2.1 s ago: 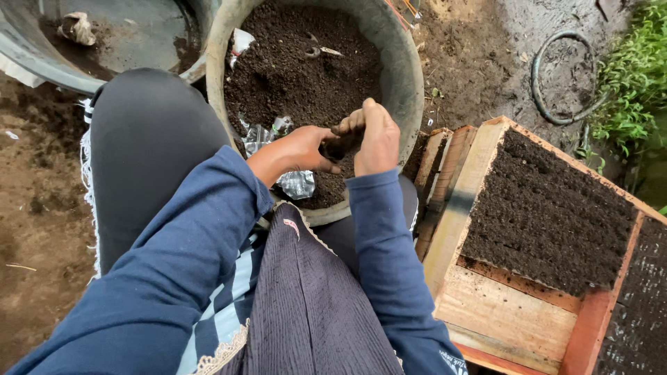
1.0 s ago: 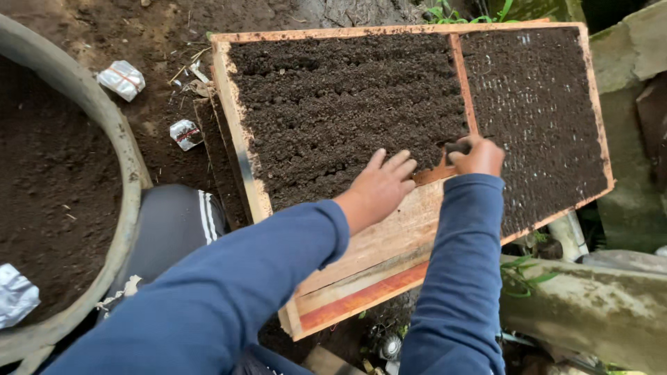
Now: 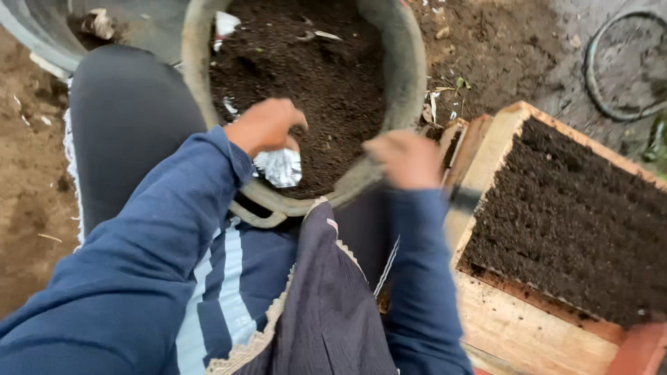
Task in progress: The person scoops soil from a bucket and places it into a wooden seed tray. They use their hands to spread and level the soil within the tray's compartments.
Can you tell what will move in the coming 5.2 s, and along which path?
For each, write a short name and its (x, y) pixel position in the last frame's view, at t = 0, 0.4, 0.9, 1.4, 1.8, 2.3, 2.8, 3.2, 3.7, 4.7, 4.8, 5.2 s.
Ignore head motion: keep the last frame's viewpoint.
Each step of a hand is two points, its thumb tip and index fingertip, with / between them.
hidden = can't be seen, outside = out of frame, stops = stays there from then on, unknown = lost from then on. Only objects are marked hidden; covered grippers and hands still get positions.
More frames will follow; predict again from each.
small clear plastic seedling bag: hidden (306, 146) (305, 150) (308, 147) (296, 139) (306, 134) (318, 128) (313, 126) (321, 137) (561, 247) (627, 301) (607, 318)
left hand: (297, 151)/(303, 131) (300, 156)/(296, 138) (304, 163)/(296, 137) (309, 128)/(307, 133) (288, 127)/(281, 132) (301, 128)/(293, 134) (313, 137)/(306, 140) (312, 144)/(322, 124) (327, 155)/(332, 125) (457, 217)/(481, 198) (495, 256)/(522, 246) (511, 319)/(542, 315)
right hand: (362, 146)/(375, 138) (311, 151)/(315, 155) (317, 142)/(321, 136) (313, 142)/(319, 142) (290, 131)/(299, 132) (352, 139)/(346, 96) (328, 107)/(322, 100) (330, 142)/(325, 120) (369, 98)/(343, 121) (538, 248)/(567, 235) (609, 299)/(642, 293) (607, 319)/(613, 310)

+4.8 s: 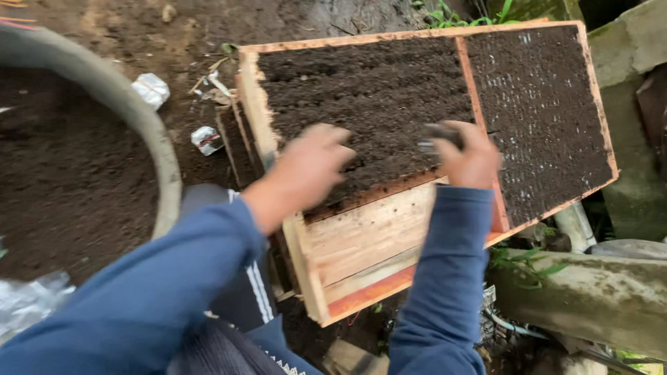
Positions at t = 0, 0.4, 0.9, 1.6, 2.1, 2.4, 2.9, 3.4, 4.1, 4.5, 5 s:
small clear plastic seedling bag: (442, 136) (460, 149) hidden hidden hidden hidden hidden hidden hidden hidden hidden
small clear plastic seedling bag: hidden hidden hidden (104, 252) (87, 240) (80, 236) (57, 228) (49, 238) (84, 199) (86, 196) (91, 201)
left hand: (338, 182)/(346, 158) (400, 209)/(415, 188) (330, 164)/(330, 166) (96, 240)/(84, 249) (93, 247)/(72, 242) (85, 241)/(61, 254) (65, 232)/(62, 239) (24, 231)/(10, 255) (84, 205)/(90, 224) (91, 211)/(87, 183) (115, 221)/(98, 183)
right hand: (433, 144)/(445, 124) (460, 150)/(460, 140) (408, 107)/(428, 87) (99, 259)/(100, 239) (88, 236)/(90, 216) (88, 236)/(88, 213) (56, 254)/(76, 246) (118, 217)/(125, 195) (33, 184)/(35, 181) (117, 190)/(95, 184) (140, 212)/(146, 195)

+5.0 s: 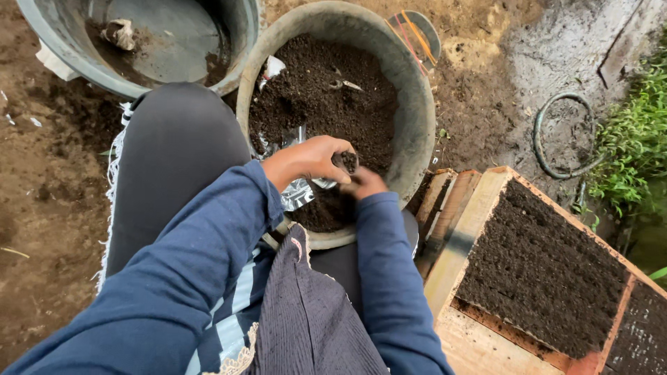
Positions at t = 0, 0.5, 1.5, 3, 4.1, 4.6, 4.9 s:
small clear plastic seedling bag: (346, 162) (370, 172) (602, 369) hidden hidden hidden hidden
small clear plastic seedling bag: hidden hidden hidden hidden (359, 151) (325, 136) (330, 143)
left hand: (351, 186)/(355, 155) (371, 195)/(377, 174) (531, 329)/(540, 329) (334, 147)/(331, 143) (368, 128)/(370, 133) (319, 118)/(313, 126) (323, 135)/(325, 143)
right hand: (334, 183)/(343, 175) (424, 137)/(411, 159) (588, 362)/(610, 363) (349, 149)/(347, 126) (366, 149)/(371, 151) (337, 121)/(338, 104) (306, 169)/(309, 156)

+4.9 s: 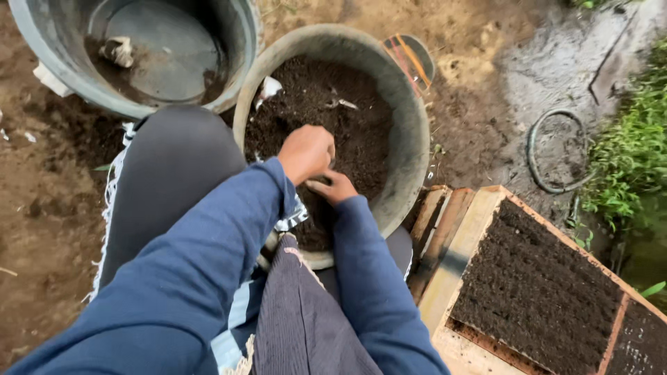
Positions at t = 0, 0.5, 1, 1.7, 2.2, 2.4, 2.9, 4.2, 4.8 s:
small clear plastic seedling bag: (331, 159) (352, 168) (387, 182) (412, 200) (380, 178) (409, 208) outside hidden hidden
left hand: (325, 152)/(327, 159) (348, 176)/(339, 178) (383, 176)/(399, 174) (415, 222)/(419, 198) (384, 205)/(389, 182) (397, 217)/(403, 205) (506, 344)/(530, 340) (567, 364)/(566, 357) (296, 140)/(290, 138)
right hand: (307, 182)/(311, 170) (392, 140)/(381, 140) (395, 203)/(394, 193) (494, 187)/(475, 200) (385, 180)/(390, 159) (398, 218)/(414, 198) outside (579, 305)/(590, 307) (328, 114)/(320, 103)

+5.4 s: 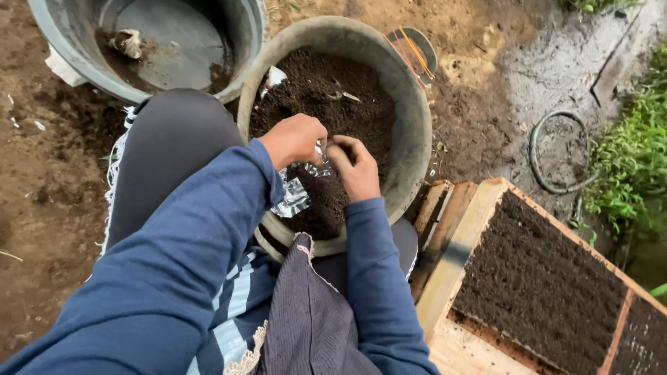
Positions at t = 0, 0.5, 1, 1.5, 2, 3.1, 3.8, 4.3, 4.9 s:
small clear plastic seedling bag: (323, 151) (337, 156) (337, 160) (343, 163) (348, 166) (349, 171) (387, 208) outside hidden
left hand: (321, 159)/(319, 150) (338, 143)/(332, 148) (335, 151)/(323, 155) (330, 159)/(330, 174) (339, 171)/(331, 176) (351, 192)/(355, 164) (375, 213)/(378, 199) (528, 352)/(537, 353) outside
right hand: (329, 149)/(335, 138) (340, 150)/(340, 145) (332, 167)/(339, 167) (334, 184)/(340, 167) (371, 149)/(363, 146) (412, 137)/(396, 154) (375, 216)/(386, 198) outside outside/(592, 373)

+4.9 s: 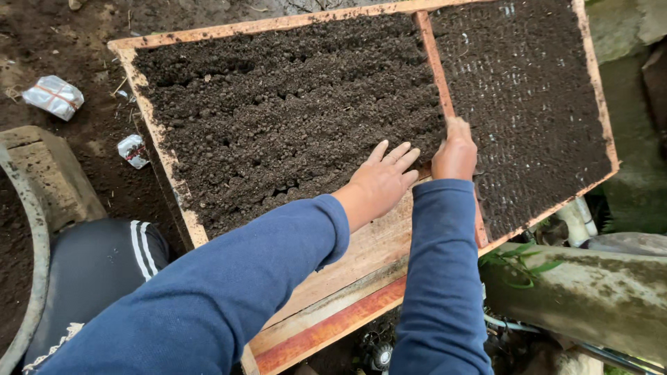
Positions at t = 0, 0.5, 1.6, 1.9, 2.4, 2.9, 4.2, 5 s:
left hand: (403, 185)/(412, 175) (345, 195)/(366, 166) (88, 212)/(78, 201) outside outside outside outside outside
right hand: (441, 136)/(450, 116) (431, 157)/(450, 138) (310, 184)/(307, 173) (189, 199)/(206, 171) (43, 247)/outside outside outside outside

